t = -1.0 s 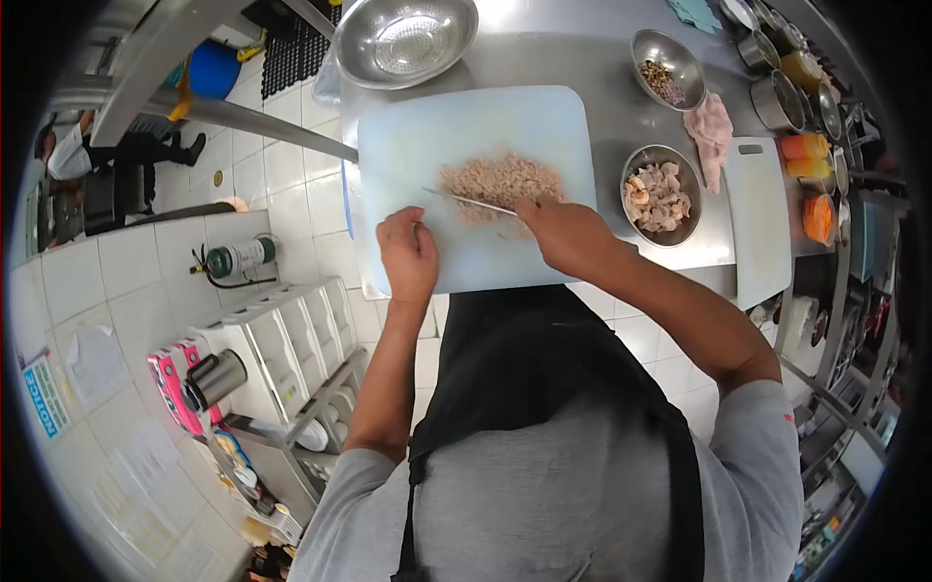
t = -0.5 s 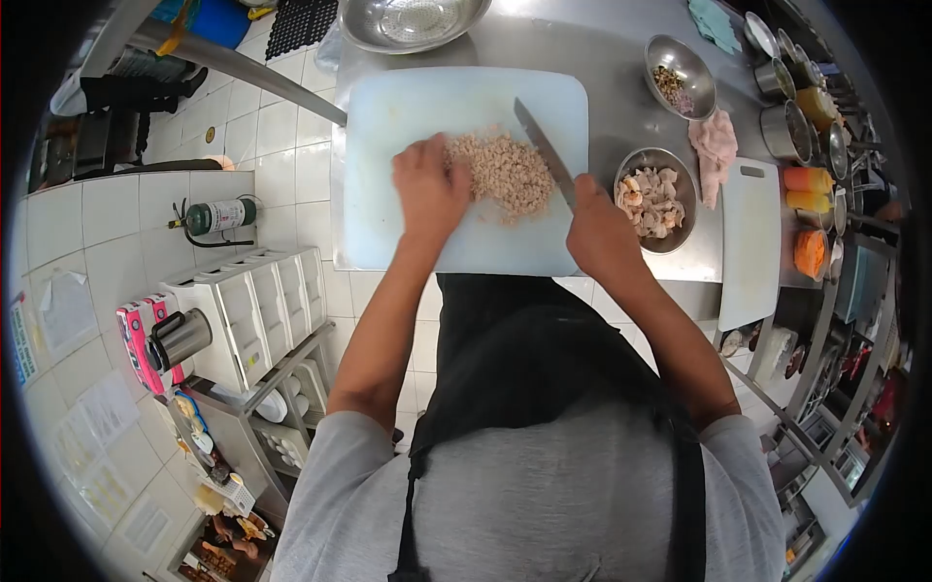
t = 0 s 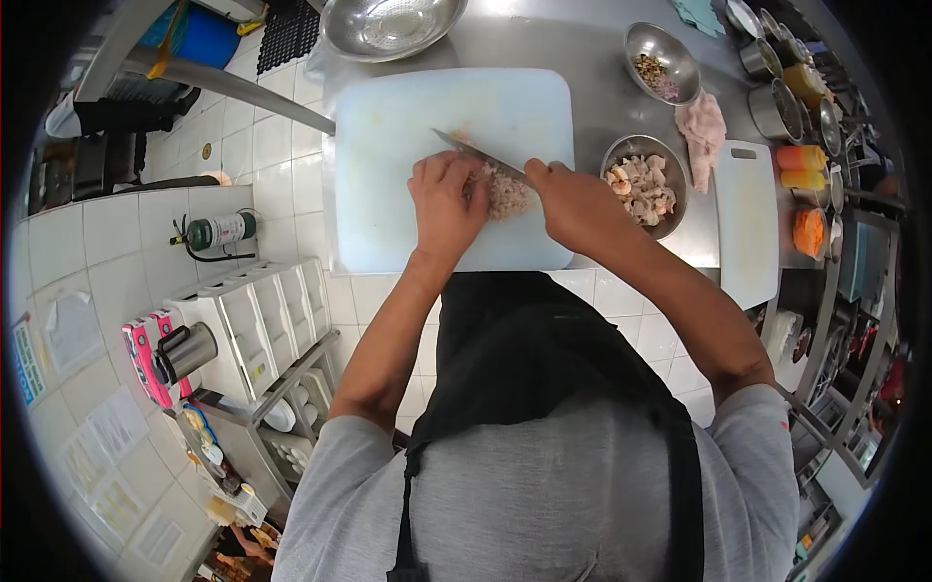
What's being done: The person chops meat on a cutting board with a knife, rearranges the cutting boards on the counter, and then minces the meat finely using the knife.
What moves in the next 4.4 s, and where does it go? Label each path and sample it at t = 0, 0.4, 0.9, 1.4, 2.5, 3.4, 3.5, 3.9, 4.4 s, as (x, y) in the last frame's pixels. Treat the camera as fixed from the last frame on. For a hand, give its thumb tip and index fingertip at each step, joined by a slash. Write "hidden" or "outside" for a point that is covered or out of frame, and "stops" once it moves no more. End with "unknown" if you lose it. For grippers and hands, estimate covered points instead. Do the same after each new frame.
kitchen knife: (497, 162) (492, 172) (485, 177) (479, 197) (487, 200) (461, 198) (456, 204) (448, 213) (511, 184)
pile of minced meat: (492, 183) (474, 176) (474, 176) (474, 176) (474, 176) (474, 176) (474, 176) (474, 176) (474, 186)
left hand: (479, 178)/(475, 167) (476, 191)/(474, 180) (483, 210)/(479, 190) (477, 216)/(476, 204) (489, 221)/(488, 217) (437, 224)/(429, 211) (435, 225)/(429, 213) (433, 240)/(429, 231) (445, 148)/(440, 130)
right hand: (559, 198)/(543, 178) (556, 204)/(538, 185) (544, 209)/(533, 196) (542, 227)/(522, 209) (546, 244)/(531, 219) (524, 230)/(506, 209) (515, 233)/(504, 218) (509, 241)/(496, 225) (548, 229)/(542, 203)

